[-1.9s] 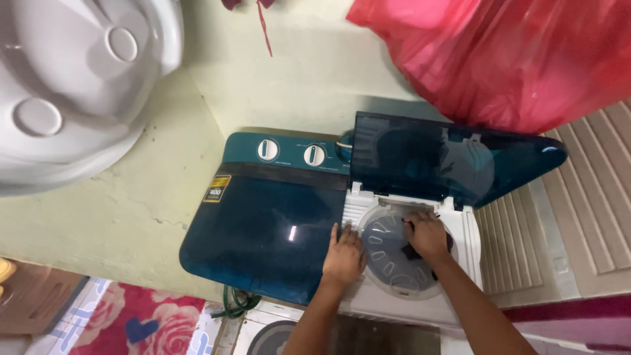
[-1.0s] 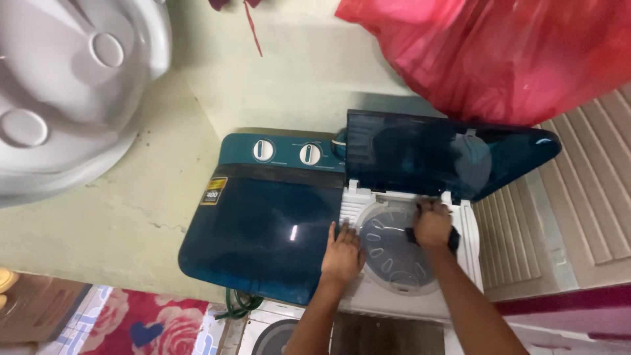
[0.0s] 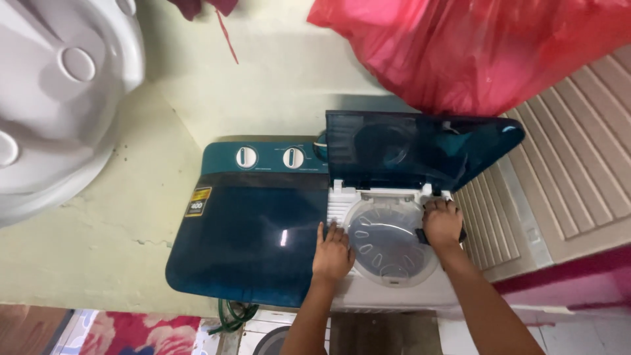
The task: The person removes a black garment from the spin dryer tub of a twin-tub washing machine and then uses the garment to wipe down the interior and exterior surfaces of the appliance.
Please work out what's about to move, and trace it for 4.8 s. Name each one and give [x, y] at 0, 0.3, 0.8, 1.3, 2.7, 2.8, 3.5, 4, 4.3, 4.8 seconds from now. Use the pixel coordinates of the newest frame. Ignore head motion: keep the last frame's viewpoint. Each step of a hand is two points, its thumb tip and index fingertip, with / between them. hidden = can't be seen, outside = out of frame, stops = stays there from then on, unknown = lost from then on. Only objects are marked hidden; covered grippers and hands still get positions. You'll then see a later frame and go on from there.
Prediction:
black garment: [441, 231] [442, 268] [368, 296] [465, 306] [404, 326] [405, 332] [417, 340] [453, 315] [448, 277] [446, 252]
left hand: [352, 248]/[344, 234] [352, 249]/[344, 235] [348, 248]/[345, 233] [344, 250]/[343, 236] [350, 249]/[347, 234] [351, 250]/[349, 236] [364, 277]/[356, 257] [372, 278]/[358, 255] [372, 275]/[355, 252] [369, 276]/[352, 253]
right hand: [428, 210]/[429, 205] [425, 266]/[437, 246] [340, 300]/[340, 290] [444, 286]/[447, 278] [395, 323]/[397, 317] [396, 322]/[397, 317] [409, 316]/[413, 311] [465, 280]/[470, 280] [454, 233]/[458, 231] [437, 222]/[450, 209]

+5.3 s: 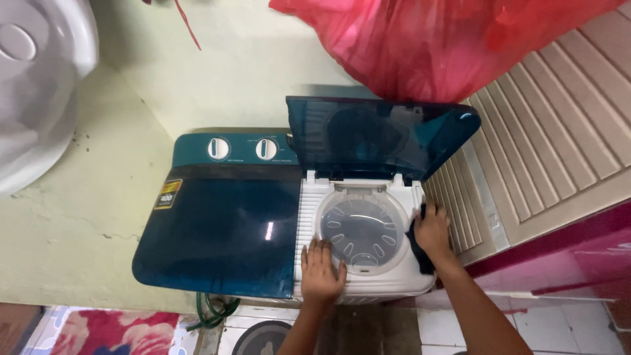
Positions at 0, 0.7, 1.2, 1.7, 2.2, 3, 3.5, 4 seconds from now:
black garment: [421, 244] [431, 272] [400, 307] [408, 318] [436, 312] [433, 273] [419, 254] [413, 228]
right hand: [417, 214]/[429, 199] [423, 266]/[438, 245] [391, 321]/[389, 300] [394, 331]/[392, 304] [429, 318]/[428, 299] [424, 255]/[428, 249] [403, 246]/[406, 234] [389, 215]/[389, 203]

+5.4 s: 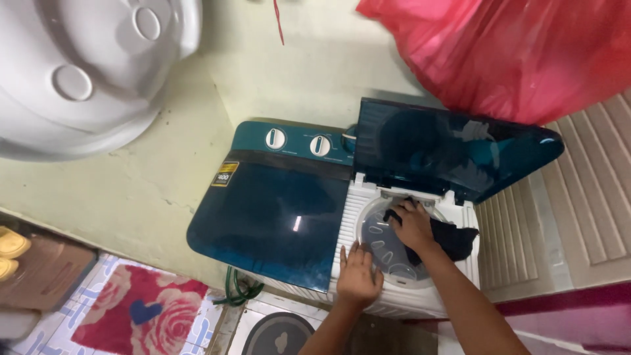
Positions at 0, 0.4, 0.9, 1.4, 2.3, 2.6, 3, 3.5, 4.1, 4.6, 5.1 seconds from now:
black garment: [440, 238] [442, 240] [439, 251] [448, 241] [446, 243] [442, 237] [445, 237] [450, 251] [450, 251] [438, 234] [423, 224]
right hand: [393, 219]/[394, 208] [392, 227]/[389, 215] [395, 270]/[388, 259] [406, 228]/[409, 212] [399, 231]/[401, 218] [392, 219]/[395, 206] [420, 222]/[424, 210] [428, 237]/[432, 226] [419, 244]/[427, 223] [406, 206]/[424, 194] [414, 213]/[422, 201]

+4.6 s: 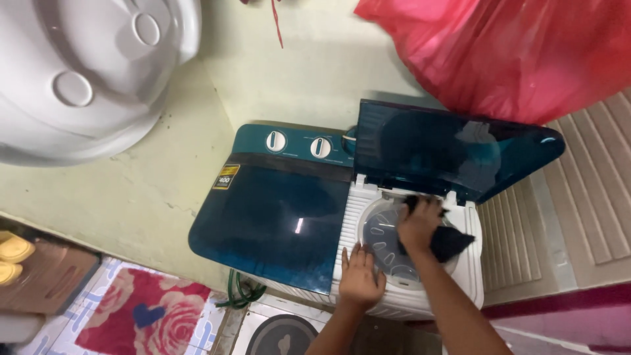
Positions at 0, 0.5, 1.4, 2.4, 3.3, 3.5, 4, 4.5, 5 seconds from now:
black garment: [438, 235] [423, 225] [420, 223] [366, 216] [440, 231] [439, 237] [433, 236] [443, 261] [444, 251]
right hand: [405, 207]/[423, 195] [413, 214]/[421, 201] [413, 209]/[425, 197] [352, 227]/[350, 212] [437, 225]/[451, 213] [433, 234]/[453, 222] [433, 224]/[451, 213] [445, 251]/[461, 239] [444, 245]/[464, 234]

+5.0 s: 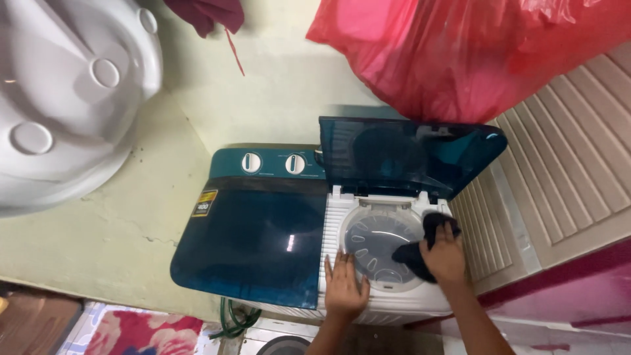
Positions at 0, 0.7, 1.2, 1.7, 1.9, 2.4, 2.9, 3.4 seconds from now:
black garment: [425, 247] [419, 232] [427, 273] [391, 271] [397, 261] [382, 264] [380, 277] [398, 289]
left hand: [364, 277]/[349, 254] [363, 277]/[349, 254] [363, 277]/[348, 253] [347, 272]/[342, 255] [331, 272]/[332, 254] [309, 264]/[306, 245] stops
right hand: [424, 240]/[442, 228] [417, 216]/[437, 204] [422, 277]/[442, 266] [393, 282]/[388, 263] [393, 257]/[397, 241] [347, 261]/[346, 239] [347, 306]/[337, 296] [346, 304]/[337, 292]

